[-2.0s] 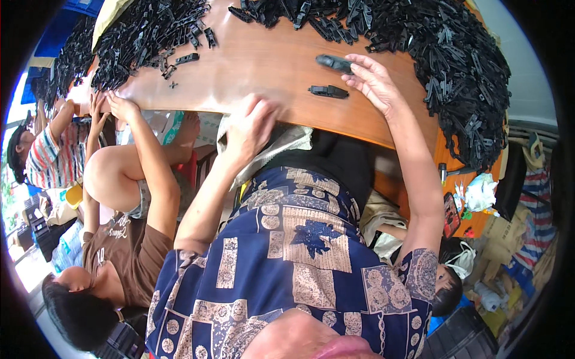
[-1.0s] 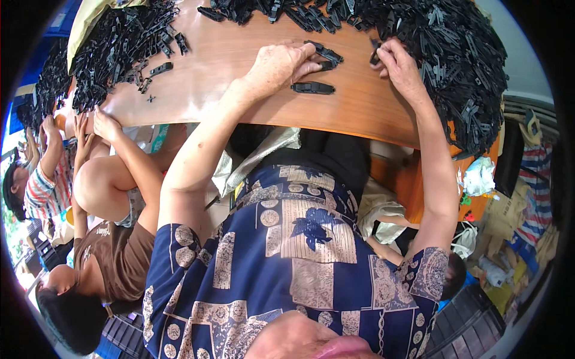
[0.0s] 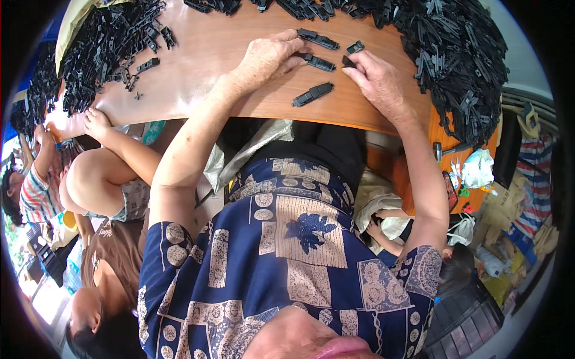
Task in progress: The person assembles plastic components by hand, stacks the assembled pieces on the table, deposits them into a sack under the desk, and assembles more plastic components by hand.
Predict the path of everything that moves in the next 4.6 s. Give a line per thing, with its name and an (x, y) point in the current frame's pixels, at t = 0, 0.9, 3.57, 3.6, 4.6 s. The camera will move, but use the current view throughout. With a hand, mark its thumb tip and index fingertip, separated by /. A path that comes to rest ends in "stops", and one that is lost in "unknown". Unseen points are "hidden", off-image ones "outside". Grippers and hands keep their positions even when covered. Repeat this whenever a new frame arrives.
small black plastic cap: (356, 48) (345, 41) hidden hidden hidden
left hand: (300, 61)/(302, 48) (301, 34)/(302, 20) (297, 19)/(318, 3) (300, 22)/(321, 5) (313, 91)/(336, 84)
right hand: (347, 68)/(354, 61) (361, 52)/(343, 40) (374, 23)/(359, 10) (374, 23)/(358, 11) (373, 71)/(357, 58)

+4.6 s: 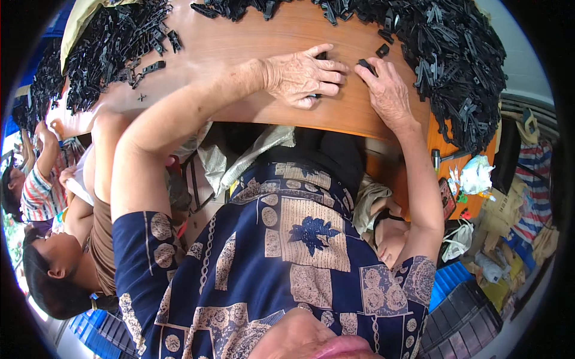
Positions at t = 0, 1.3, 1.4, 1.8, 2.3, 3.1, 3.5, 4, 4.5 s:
long black plastic clip: hidden (322, 66) (322, 66) (322, 66) (322, 66) (322, 66) (322, 66) (322, 66) (327, 78)
small black plastic cap: (366, 66) (361, 75) (353, 86) (349, 90) (343, 97) (348, 96) (343, 99) hidden hidden
small black plastic cap: (383, 51) (383, 51) (383, 51) (383, 51) (383, 51) (383, 51) (383, 51) (373, 68) (365, 82)
left hand: (314, 99)/(337, 92) (302, 93)/(307, 83) (303, 93)/(308, 83) (298, 95)/(298, 81) (297, 95)/(297, 83) (310, 99)/(309, 87) (309, 101)/(307, 89) (313, 94)/(312, 81) (318, 78)/(317, 67)
right hand: (373, 79)/(358, 66) (365, 78)/(364, 75) (364, 82)/(363, 79) (365, 95)/(350, 85) (345, 107)/(341, 88) (348, 103)/(350, 86) (342, 104)/(349, 96) (361, 70)/(366, 57) (369, 77)/(365, 67)

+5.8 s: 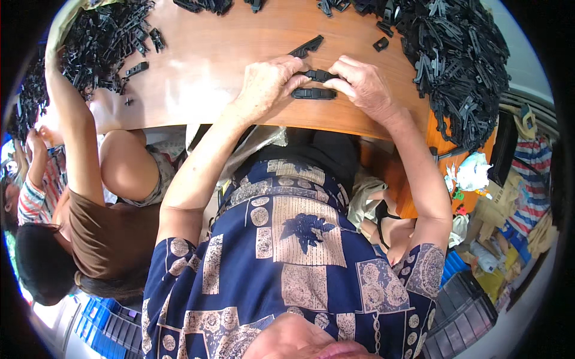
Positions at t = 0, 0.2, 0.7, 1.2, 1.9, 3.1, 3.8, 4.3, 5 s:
long black plastic clip: (307, 47) (305, 46) (322, 53) (323, 60) (321, 59) (316, 67) stops
long black plastic clip: hidden hidden hidden hidden hidden (334, 43) (327, 42) (304, 63) (304, 63)
small black plastic cap: (381, 44) (381, 44) (381, 44) (374, 56) (338, 52) hidden hidden hidden hidden
small black plastic cap: hidden hidden hidden hidden hidden (361, 50) (345, 49) hidden hidden
left hand: (304, 78)/(302, 71) (297, 59)/(293, 43) (309, 53)/(309, 42) (308, 64)/(306, 53) (308, 66)/(308, 57) (328, 46)/(330, 32) (312, 44)/(309, 32) (321, 21)/(306, 9) (301, 13)/(311, 13)
right hand: (330, 79)/(336, 73) (376, 48)/(369, 34) (384, 49)/(386, 39) (374, 61)/(371, 49) (342, 72)/(344, 63) (358, 52)/(358, 46) (347, 55)/(356, 52) (359, 23)/(351, 12) (352, 22)/(358, 13)

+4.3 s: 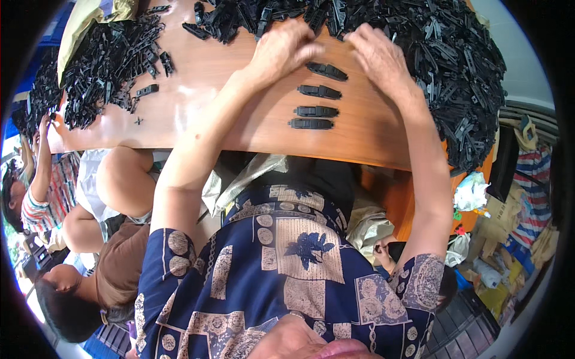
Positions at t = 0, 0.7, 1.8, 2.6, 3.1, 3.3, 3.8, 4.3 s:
long black plastic clip: hidden (315, 46) (331, 58) (308, 82) stops
small black plastic cap: hidden (356, 45) (340, 58) hidden hidden hidden hidden hidden
left hand: (322, 50)/(308, 38) (303, 42)/(313, 42) (318, 58)/(320, 50) (313, 63)/(326, 53) (315, 58)/(315, 40) (310, 62)/(311, 50) stops
right hand: (357, 50)/(350, 40) (351, 50)/(357, 40) (336, 60)/(347, 56) (344, 43)/(336, 35) (366, 47)/(352, 35) (358, 40)/(350, 34) (355, 63)/(358, 63) (338, 69)/(336, 58)

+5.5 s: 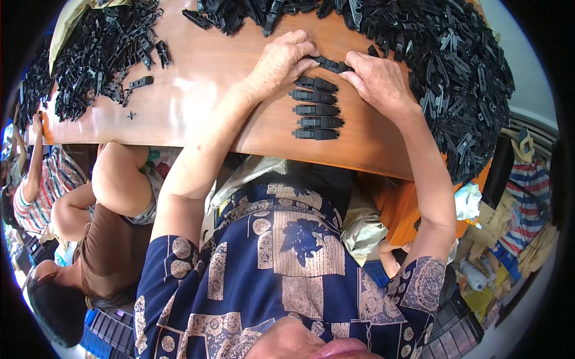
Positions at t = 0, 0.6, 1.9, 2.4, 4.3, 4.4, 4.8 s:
small black plastic cap: (346, 66) (335, 61) hidden hidden hidden hidden hidden
small black plastic cap: (373, 51) (373, 51) (364, 44) (343, 46) hidden hidden hidden
left hand: (311, 63)/(315, 52) (314, 62)/(314, 50) (329, 47)/(333, 35) (324, 49)/(326, 38) (247, 166)/(254, 160) (249, 167)/(255, 161) (224, 154)/(217, 146)
right hand: (344, 72)/(353, 67) (331, 66)/(341, 60) (361, 52)/(366, 45) (345, 54)/(355, 49) (322, 279)/(328, 262) (336, 318)/(337, 302) (357, 344)/(354, 332)

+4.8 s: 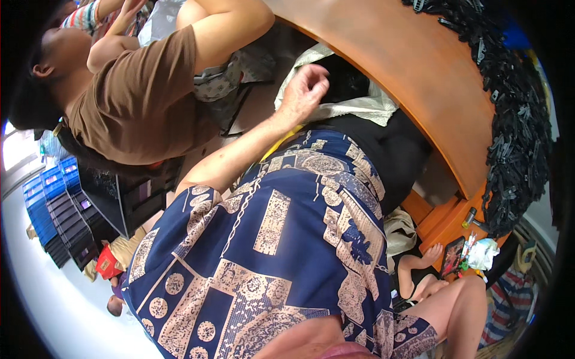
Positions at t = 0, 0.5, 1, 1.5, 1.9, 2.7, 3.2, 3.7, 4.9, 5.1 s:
white woven sack: (337, 88) (331, 86) (325, 84) (305, 84) (320, 89) (347, 104) stops
left hand: (325, 83)/(321, 73) (284, 67)/(289, 69) (277, 60)/(270, 51) (337, 63)/(340, 54) (341, 112)/(344, 110) outside outside outside outside outside
right hand: (410, 331)/(411, 313) (423, 322)/(420, 310) (447, 309)/(441, 301) (447, 323)/(439, 317) (465, 325)/(457, 320) (456, 83)/(465, 79) (485, 17)/(496, 26) (475, 18)/(484, 21) (479, 56)/(487, 48) (479, 85)/(484, 76)

